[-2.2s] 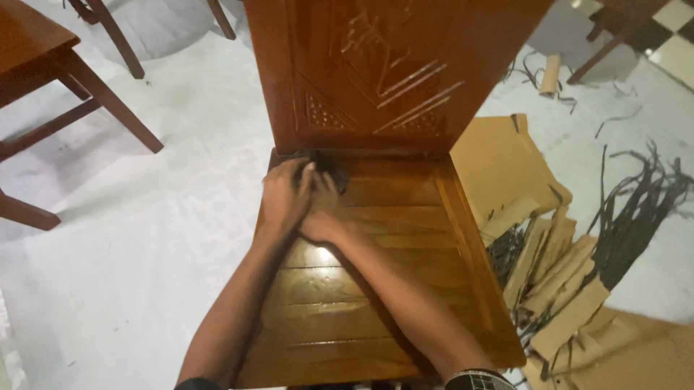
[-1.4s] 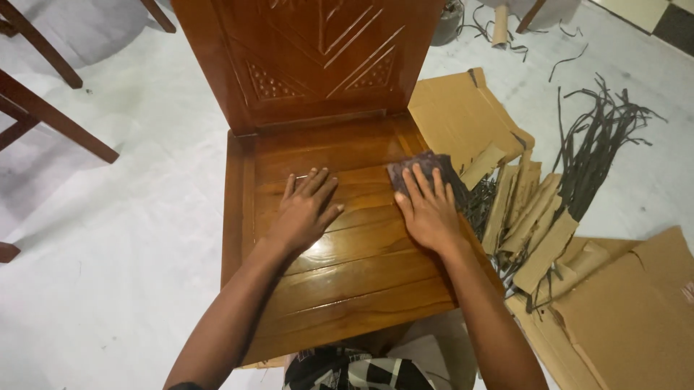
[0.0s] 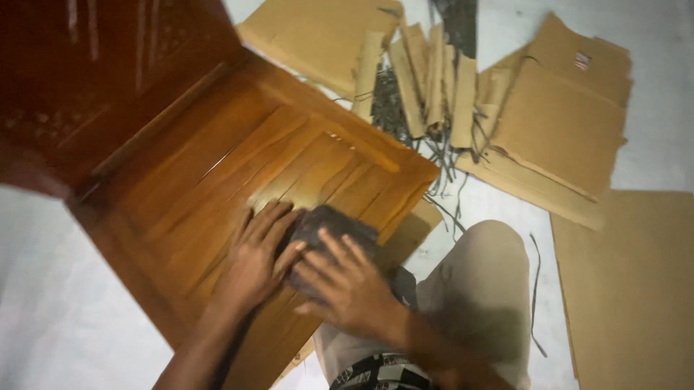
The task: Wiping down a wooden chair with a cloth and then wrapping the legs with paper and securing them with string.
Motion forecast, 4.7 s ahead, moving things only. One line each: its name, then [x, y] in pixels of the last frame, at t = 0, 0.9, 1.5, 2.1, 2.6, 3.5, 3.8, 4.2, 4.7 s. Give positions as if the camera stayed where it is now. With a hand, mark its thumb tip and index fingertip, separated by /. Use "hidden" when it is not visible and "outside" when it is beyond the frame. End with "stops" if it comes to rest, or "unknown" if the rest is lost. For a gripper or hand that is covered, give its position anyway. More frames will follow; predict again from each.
dark purple cloth: [331, 247] [361, 164] [365, 184] [392, 199] [421, 223] [411, 237] [393, 256] [346, 247] [329, 251]
glossy wooden chair: [249, 195] [249, 195] [249, 195] [249, 195] [249, 195] [249, 195] [249, 195] [249, 195] [239, 209]
left hand: [303, 243]/[295, 211] [285, 259]/[267, 229] [274, 225]/[270, 213] [309, 243]/[303, 237] [326, 262]/[321, 256] [360, 245]/[359, 241] [359, 246]/[359, 243] [350, 265]/[348, 257] outside
right hand: [305, 306]/[298, 259] [348, 227]/[328, 184] [356, 231]/[335, 211] [373, 197]/[353, 180] [399, 192]/[384, 177] [395, 219]/[397, 214] [381, 239]/[380, 231] [348, 236]/[332, 222] [371, 209]/[377, 178]

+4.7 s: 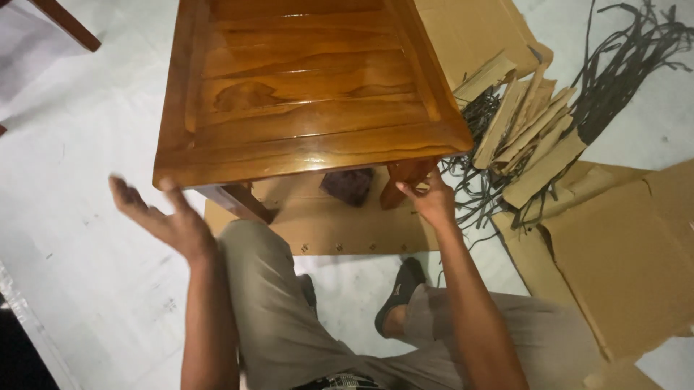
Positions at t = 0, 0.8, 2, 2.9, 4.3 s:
glossy wooden chair: [304, 78] [295, 53] [289, 35] stops
curled brown paper wrap: [501, 121] [501, 121] [501, 121] [501, 121] [450, 149]
left hand: [177, 181]/[130, 177] [194, 164]/[217, 163] [290, 195]/[290, 188] [379, 202]/[381, 196] [439, 156]/[425, 144]
right hand: [400, 187]/[424, 169] [395, 158]/[415, 150] [469, 170]/[473, 160] [482, 164]/[481, 170] [448, 229]/[440, 201]

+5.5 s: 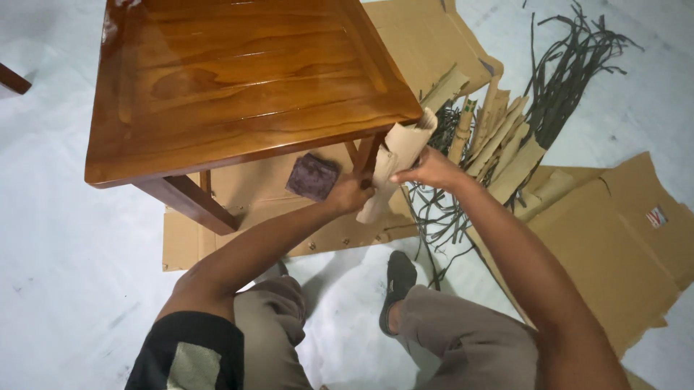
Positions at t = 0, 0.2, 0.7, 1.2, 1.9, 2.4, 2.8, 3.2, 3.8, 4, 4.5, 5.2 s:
glossy wooden chair: [244, 63] [244, 63] [244, 63] [244, 63] [257, 66] [240, 54] [255, 70] stops
curled brown paper wrap: [393, 163] [389, 162] [373, 162] [370, 168] [371, 164] [338, 161] [336, 186] [337, 190] [334, 177] [334, 177] [334, 177] [336, 194]
black string: hidden hidden hidden hidden hidden hidden hidden hidden [386, 213] [390, 213] [381, 202] [362, 173]
left hand: [374, 191]/[370, 187] [373, 190]/[365, 186] [366, 180]/[357, 182] [349, 180]/[344, 164] [221, 193]/[171, 196] [189, 154]/[143, 154] [194, 154]/[146, 149] [256, 177]/[248, 171] [319, 227]/[311, 214] [323, 227]/[325, 214] [332, 220]/[333, 211] [341, 197]/[319, 179]
right hand: [395, 183]/[398, 152] [385, 180]/[393, 155] [376, 166]/[385, 137] [368, 166]/[378, 138] [368, 162]/[381, 138] [329, 158]/[348, 134] [330, 186]/[348, 162] [331, 190]/[351, 162] [376, 214]/[383, 205] [397, 226]/[402, 221] [390, 217]/[384, 212] [366, 178]/[359, 167]

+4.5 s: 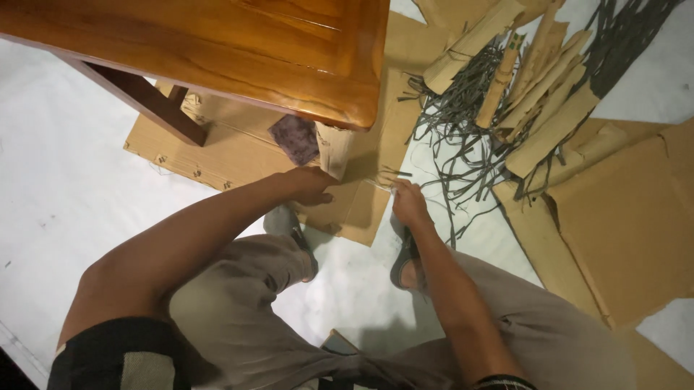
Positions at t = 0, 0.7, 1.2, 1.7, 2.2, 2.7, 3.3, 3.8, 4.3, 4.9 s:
curled brown paper wrap: [333, 152] [332, 172] [324, 186] [321, 187] [321, 187] [327, 175] stops
black string: [388, 175] [361, 151] [345, 173] [314, 167] [319, 174] [329, 179] [342, 191] [344, 190] [339, 189] [336, 188]
left hand: [331, 198]/[333, 187] [338, 177]/[314, 153] [333, 184]/[311, 154] [308, 175]/[309, 158] [304, 181]/[308, 176] [316, 187]/[321, 181] [342, 188]/[343, 190] [347, 196]/[346, 198] [339, 211]/[339, 204] [318, 186]/[330, 186]
right hand: [397, 193]/[392, 187] [366, 157]/[358, 144] [320, 191]/[330, 148] [324, 185]/[336, 141] [317, 180]/[342, 138] [335, 182]/[347, 165] [350, 204]/[347, 200] [353, 195]/[353, 189] [348, 193]/[345, 188] [342, 197]/[343, 194]

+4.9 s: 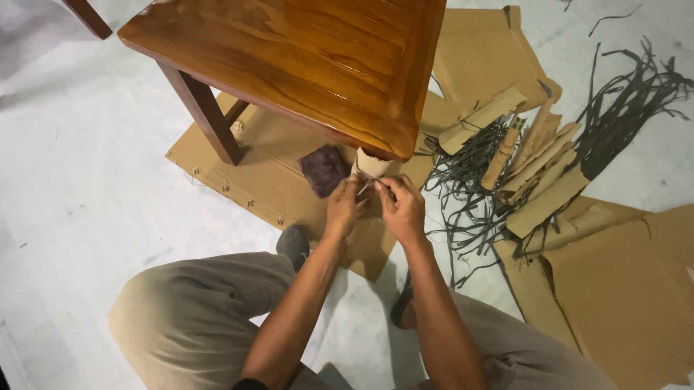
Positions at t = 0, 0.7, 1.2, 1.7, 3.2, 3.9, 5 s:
left hand: [355, 178]/[363, 181] [372, 196]/[371, 186] [369, 193]/[367, 195] [360, 187]/[363, 184] [381, 180]/[382, 185] [376, 178]/[377, 183] [373, 185]/[376, 182]
right hand: [378, 184]/[378, 182] [377, 189]/[375, 186] [391, 179]/[394, 177] [395, 175]/[399, 175] [387, 191]/[385, 187] [388, 184]/[388, 180] [384, 185]/[383, 181]

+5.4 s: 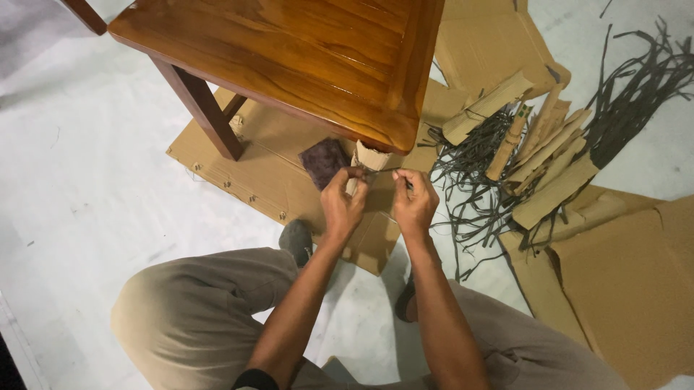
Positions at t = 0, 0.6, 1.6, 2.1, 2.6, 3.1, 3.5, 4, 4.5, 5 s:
black string: hidden hidden [447, 181] [440, 199] [366, 216] [368, 216] [373, 208] [377, 187] [384, 173] [340, 150]
left hand: [361, 182]/[365, 177] [365, 190]/[364, 184] [365, 244]/[367, 242] [366, 243]/[367, 242] [362, 206]/[362, 206] [370, 214]/[371, 218] [358, 212]/[353, 207] [364, 191]/[351, 161] [351, 158]/[355, 153] [349, 145]/[349, 143]
right hand: [396, 173]/[398, 173] [421, 180]/[421, 178] [432, 194]/[441, 188] [440, 197]/[447, 189] [371, 216]/[368, 225] [383, 202]/[377, 205] [395, 193]/[396, 188] [400, 186]/[399, 187] [391, 159]/[391, 154] [387, 156]/[390, 152]

